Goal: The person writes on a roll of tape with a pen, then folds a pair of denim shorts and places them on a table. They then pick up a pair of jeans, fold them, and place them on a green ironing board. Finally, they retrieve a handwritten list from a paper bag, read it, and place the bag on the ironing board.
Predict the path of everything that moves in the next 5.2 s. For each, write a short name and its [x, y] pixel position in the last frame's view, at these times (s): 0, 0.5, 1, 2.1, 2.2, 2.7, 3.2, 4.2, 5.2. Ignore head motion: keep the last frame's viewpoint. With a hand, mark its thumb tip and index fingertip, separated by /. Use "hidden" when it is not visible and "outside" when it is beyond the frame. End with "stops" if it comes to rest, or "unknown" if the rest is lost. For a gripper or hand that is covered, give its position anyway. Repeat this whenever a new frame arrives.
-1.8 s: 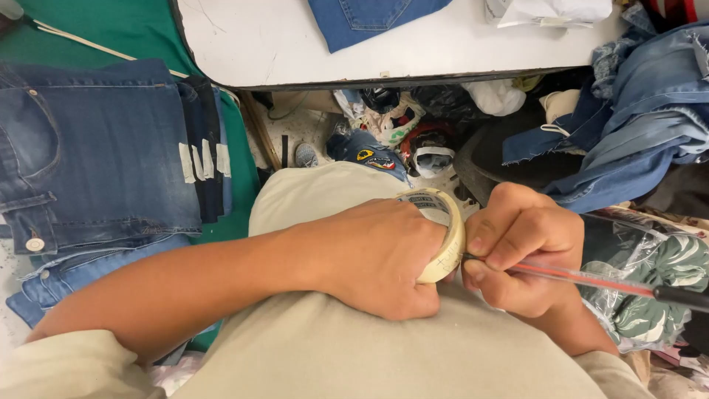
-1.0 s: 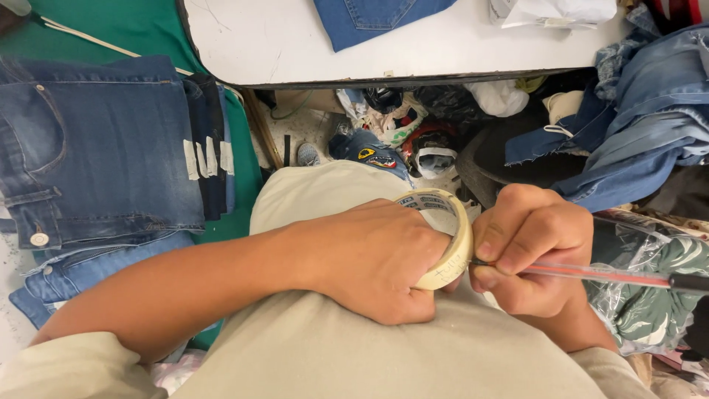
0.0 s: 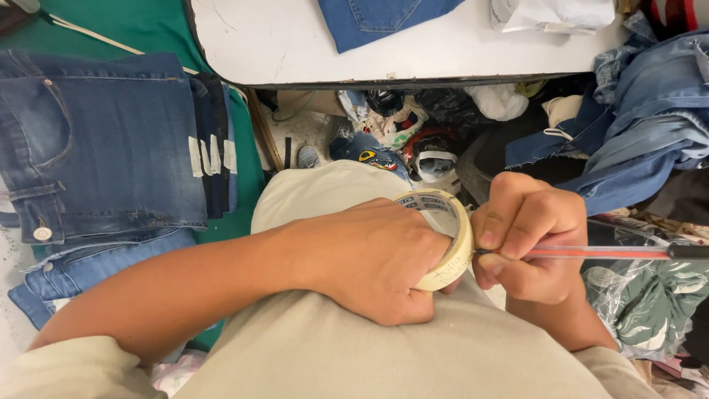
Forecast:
roll of masking tape: [441, 235] [325, 159] [365, 136] [440, 99] [439, 105] [433, 110] [411, 112] [410, 124] [546, 54]
red pen with black cap: [598, 253] [479, 94] [484, 24] stops
strip of masking tape: hidden hidden hidden hidden hidden hidden hidden [386, 118] [563, 17]
left hand: [423, 298]/[436, 288] [347, 174]/[316, 180] [394, 140]/[360, 151] [427, 164]/[434, 113] [441, 183]/[432, 129] [421, 148]/[426, 131] [397, 113]/[393, 110] [367, 110]/[366, 117] [554, 16]/[544, 19]
right hand: [481, 258]/[511, 255] [468, 109]/[470, 111] [433, 75]/[422, 46] [408, 179]/[436, 160] [414, 180]/[432, 160] [406, 187]/[420, 169] [401, 179]/[413, 143] [410, 100]/[423, 129] [576, 34]/[580, 30]

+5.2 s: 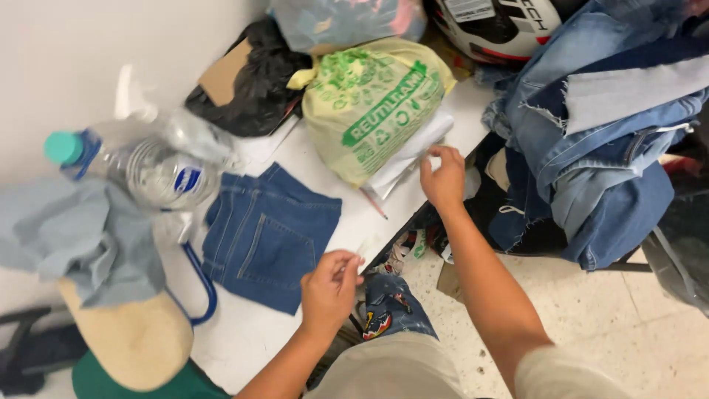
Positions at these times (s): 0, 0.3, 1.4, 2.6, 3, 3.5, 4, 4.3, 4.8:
roll of masking tape: [434, 164] [442, 164] [442, 164] [442, 164] [442, 164] [442, 164] [444, 167] [456, 144] [406, 201]
strip of masking tape: [367, 248] [421, 174] [402, 129] hidden hidden hidden hidden hidden hidden
yellow plastic bag with green print: [371, 107] [371, 107] [373, 99] [370, 100] [370, 111] [392, 118] [392, 106] [392, 106] [395, 100]
left hand: [356, 263]/[356, 261] [420, 183]/[417, 181] [391, 97]/[388, 59] [388, 89]/[372, 49] [336, 115]/[322, 115] [356, 112]/[338, 118] [339, 113]/[330, 144] [343, 128]/[329, 146] [343, 309]/[341, 298]
right hand: [428, 161]/[429, 152] [423, 173]/[427, 161] [396, 136]/[413, 130] [441, 85]/[461, 77] [415, 79]/[426, 74] [451, 62]/[453, 61] [458, 164]/[465, 154] [471, 142]/[480, 132] [426, 198]/[411, 202]

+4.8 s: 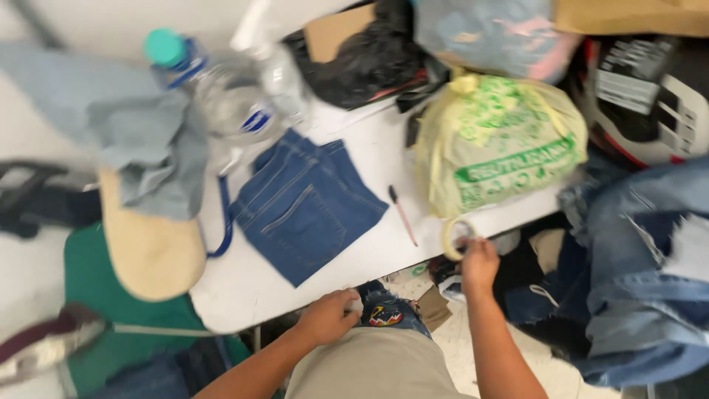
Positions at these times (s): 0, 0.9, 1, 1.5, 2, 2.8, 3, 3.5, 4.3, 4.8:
roll of masking tape: [458, 237] [378, 240] stops
folded dark blue jeans: [305, 208] [305, 208] [302, 208] [309, 207] [315, 235] [306, 201] [305, 196] [283, 202] [285, 198] [275, 196]
left hand: [359, 312]/[358, 298] outside outside [260, 354]/[250, 346] [283, 296]/[277, 271] [266, 208]/[267, 194] [268, 210]/[256, 204] [206, 192]/[202, 196] [218, 183]/[215, 180] [214, 188]/[199, 189]
right hand: [479, 243]/[461, 240] [329, 222]/[342, 198] [303, 218]/[322, 190] [283, 176]/[273, 143] [345, 227]/[324, 226] [311, 169]/[324, 164] [325, 161]/[337, 159] [297, 168]/[305, 158] [311, 167]/[316, 159] [307, 169]/[299, 147]

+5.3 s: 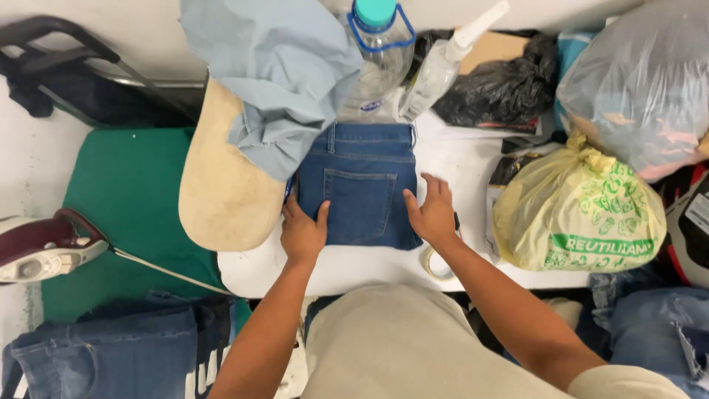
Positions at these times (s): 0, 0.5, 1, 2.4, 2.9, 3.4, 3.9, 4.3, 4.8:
roll of masking tape: [438, 264] [438, 264] [446, 246] [427, 250] [427, 250] [427, 250] hidden hidden hidden
folded light blue jeans: outside outside outside outside outside outside [115, 390] outside outside
left hand: [328, 203]/[294, 197] [296, 227]/[288, 229] [300, 352]/[294, 338] outside outside outside outside outside outside
right hand: [407, 191]/[423, 175] [421, 215]/[431, 206] [437, 261]/[445, 257] [327, 375]/[333, 358] outside outside [81, 373]/[81, 338] [52, 392]/[63, 354] [51, 395]/[57, 362]

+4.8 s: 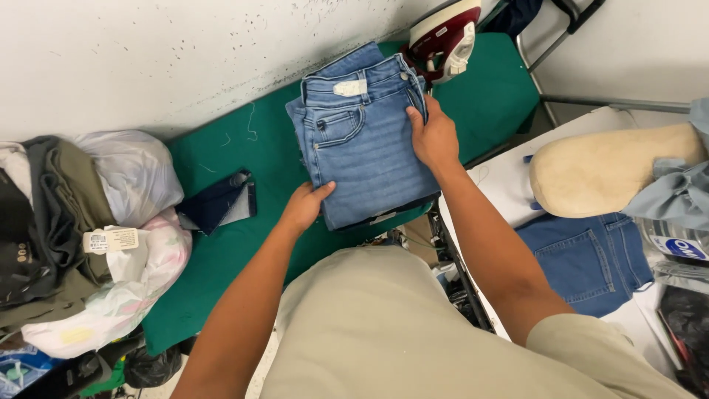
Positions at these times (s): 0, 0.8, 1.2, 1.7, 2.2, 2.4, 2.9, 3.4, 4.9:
folded light blue jeans: [366, 142] [370, 156] stops
black and brown paper bag: [16, 244] [16, 244] [16, 244] [16, 244] outside outside outside outside outside
left hand: [338, 182]/[330, 188] [276, 303]/[270, 295] [178, 355]/[179, 345] outside/[76, 395] outside outside outside outside outside
right hand: [409, 107]/[420, 98] [338, 159]/[360, 117] [215, 226]/[224, 202] outside outside outside outside outside outside

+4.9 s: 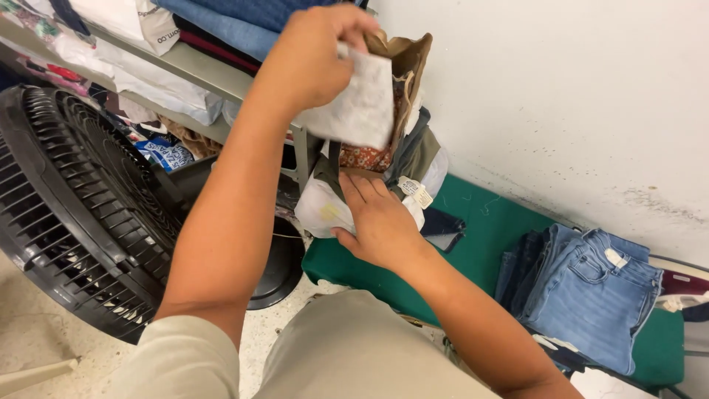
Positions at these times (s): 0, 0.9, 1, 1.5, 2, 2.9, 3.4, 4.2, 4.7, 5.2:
black and brown paper bag: [382, 105] [409, 155] [400, 146] [382, 148] [385, 153] [401, 153] [416, 143] [383, 87] stops
handwritten paper list: [354, 98] [350, 238] [350, 227] [344, 218] [346, 218] [360, 213] [356, 211] [327, 183] [373, 193] [421, 230]
dark grey garment: hidden [394, 123] [387, 115] [369, 151] [386, 213] [370, 83] stops
orange floral garment: [366, 156] [366, 156] [366, 156] [366, 156] [369, 169] [387, 131] [406, 92] stops
white garment: hidden hidden hidden [391, 99] [391, 99] [387, 132] [397, 99] [381, 59] stops
left hand: [327, 61]/[377, 34] [352, 174]/[343, 187] [342, 165]/[331, 178] [335, 141]/[324, 140] [331, 139]/[322, 147] [349, 133]/[341, 145] [348, 132]/[339, 143] [295, 124]/[294, 100] [329, 138]/[300, 79] [377, 203]/[387, 196]
right hand: [335, 231]/[343, 174] [379, 141]/[421, 106] [379, 137]/[400, 118] [352, 189]/[371, 184] [372, 194]/[358, 167] [378, 172]/[379, 138] [402, 111]/[427, 91] [392, 46]/[380, 38] [393, 196]/[409, 147] [441, 244]/[464, 191]

